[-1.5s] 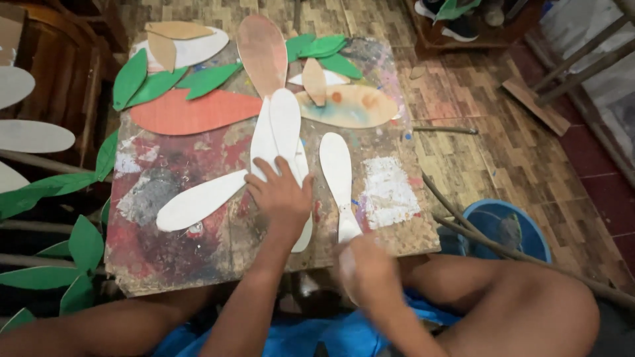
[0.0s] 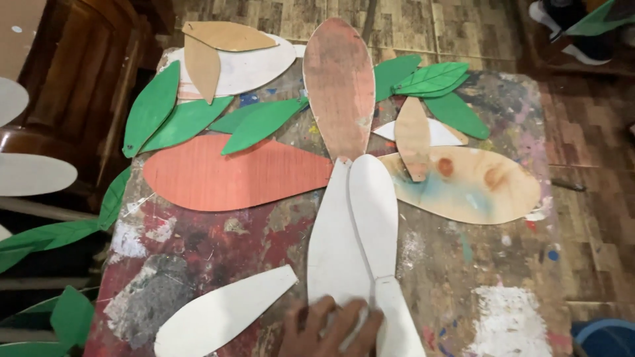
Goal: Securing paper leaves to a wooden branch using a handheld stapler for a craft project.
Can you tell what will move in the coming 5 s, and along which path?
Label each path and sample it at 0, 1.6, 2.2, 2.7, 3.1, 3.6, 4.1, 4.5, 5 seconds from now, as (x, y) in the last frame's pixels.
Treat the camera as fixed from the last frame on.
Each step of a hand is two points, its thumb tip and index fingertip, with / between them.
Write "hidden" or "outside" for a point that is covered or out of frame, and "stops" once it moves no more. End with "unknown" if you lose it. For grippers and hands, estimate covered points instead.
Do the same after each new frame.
white double-petal cutout: hidden (324, 275) (357, 285) (355, 321) outside outside outside (278, 346) outside
white double-petal cutout: (385, 280) (385, 280) (385, 280) (385, 280) (385, 280) (385, 280) (385, 280) outside hidden
single white petal cutout: (223, 313) (223, 313) (234, 311) outside stops
black-handled screwdriver: hidden hidden (415, 346) outside (487, 340) (548, 352) outside outside outside
left hand: (365, 327)/(376, 314) (294, 297)/(291, 265) (250, 295)/(243, 259) outside/(275, 325) outside outside outside/(306, 337) outside/(272, 323) outside

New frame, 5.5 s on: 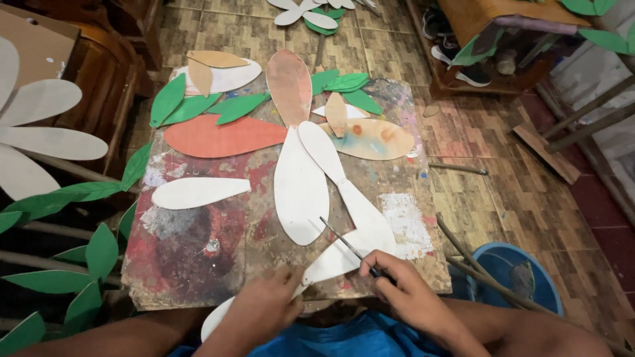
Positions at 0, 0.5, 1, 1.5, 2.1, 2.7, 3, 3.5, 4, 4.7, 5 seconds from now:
white double-petal cutout: (305, 282) (285, 290) (249, 266) (273, 291) (297, 267) (293, 269) (297, 272) (301, 275) stops
black-handled screwdriver: (362, 259) (373, 254) (371, 255) (372, 253) (345, 291) (327, 289) (327, 290) (324, 294) (322, 291) (318, 292) (316, 296)
left hand: (298, 290)/(301, 259) (279, 307)/(276, 287) (250, 290)/(244, 270) (263, 306)/(256, 283) (297, 278)/(289, 258) (303, 287)/(289, 244) (301, 285)/(292, 246) (280, 285)/(281, 257) (282, 290)/(288, 262) stops
right hand: (382, 286)/(363, 278) (388, 282)/(371, 275) (383, 279)/(369, 271) (383, 275)/(368, 255) (356, 302)/(332, 276) (346, 316)/(326, 284) (346, 316)/(329, 288) (348, 327)/(328, 289) (334, 318)/(326, 294) (330, 319)/(321, 296) (331, 327)/(321, 298)

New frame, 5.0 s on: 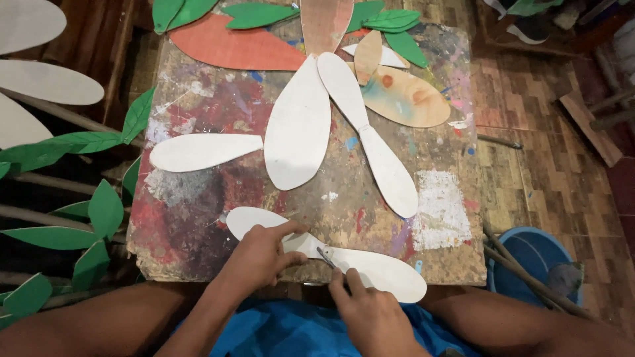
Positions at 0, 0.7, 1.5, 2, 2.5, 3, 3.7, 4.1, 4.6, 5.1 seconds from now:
black-handled screwdriver: (335, 269) (335, 269) (339, 269) (337, 266) (343, 273) (333, 266) (335, 267) (334, 265) (338, 267) (381, 267)
left hand: (302, 263)/(305, 232) (302, 268)/(307, 233) (302, 264)/(306, 231) (301, 264)/(305, 232) (298, 263)/(303, 230) (299, 266)/(302, 232) (307, 251)/(299, 236) (309, 250)/(300, 236) (301, 240)/(298, 234) (300, 238)/(298, 231)
right hand: (350, 301)/(340, 271) (346, 299)/(338, 275) (345, 277)/(341, 285) (346, 289)/(340, 268) (341, 280)/(337, 268) (341, 288)/(328, 261) (344, 283)/(328, 257) (346, 286)/(331, 255) (347, 268)/(330, 250) (380, 275)/(367, 250)

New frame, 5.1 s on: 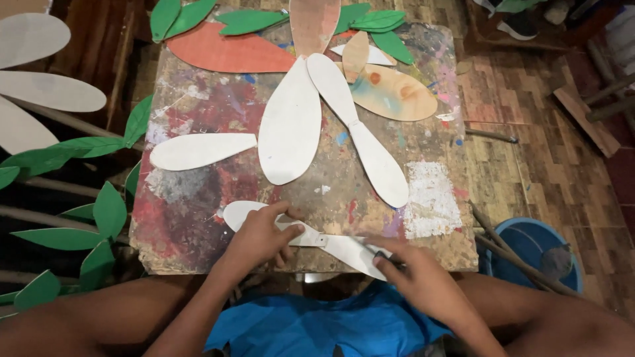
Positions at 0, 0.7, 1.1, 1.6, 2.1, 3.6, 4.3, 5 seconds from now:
black-handled screwdriver: (381, 256) (365, 266) (373, 249) (406, 262) (428, 236) (344, 259) (344, 257) (332, 258)
right hand: (380, 264)/(367, 240) (371, 256)/(364, 253) (374, 256)/(374, 246) (406, 274)/(397, 247) (434, 245)/(422, 239) (356, 279)/(344, 258) (359, 282)/(346, 259) (339, 274)/(328, 260)

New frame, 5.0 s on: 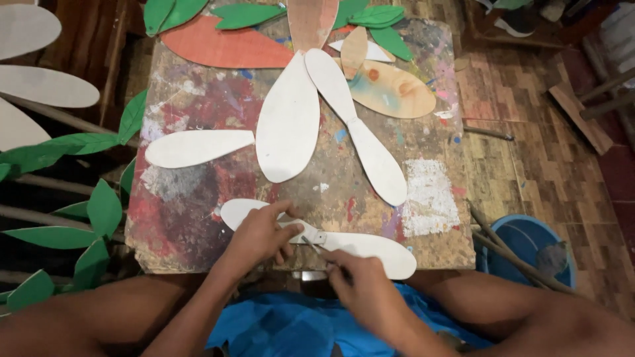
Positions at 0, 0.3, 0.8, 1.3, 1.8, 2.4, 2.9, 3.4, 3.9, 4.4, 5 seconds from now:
black-handled screwdriver: (329, 258) (335, 254) (330, 255) (334, 253) (329, 288) (334, 261) stops
left hand: (300, 230)/(298, 225) (301, 228)/(297, 224) (270, 212)/(266, 204) (276, 208)/(276, 205) (276, 211)/(274, 210) (309, 227)/(290, 213) (300, 214)/(286, 216) (295, 212)/(286, 220) stops
right hand: (336, 274)/(325, 260) (346, 278)/(335, 258) (343, 288)/(335, 264) (338, 275)/(331, 266) (342, 317)/(334, 288) (348, 296)/(339, 265) (350, 303)/(340, 265) (355, 305)/(337, 262) (350, 291)/(334, 269) (350, 298)/(340, 262) (344, 297)/(335, 268)

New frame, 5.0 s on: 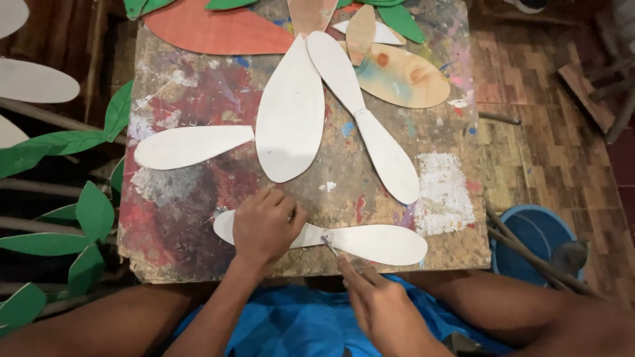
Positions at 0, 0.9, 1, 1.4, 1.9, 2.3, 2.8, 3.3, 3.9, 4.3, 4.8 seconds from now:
right hand: (353, 290)/(343, 261) (358, 295)/(345, 257) (360, 296)/(345, 256) (359, 280)/(347, 259) (358, 290)/(345, 256) (358, 289)/(346, 256) (354, 275)/(342, 256) (352, 284)/(341, 255) (351, 273)/(338, 258) (351, 281)/(340, 255) (353, 272)/(339, 254)

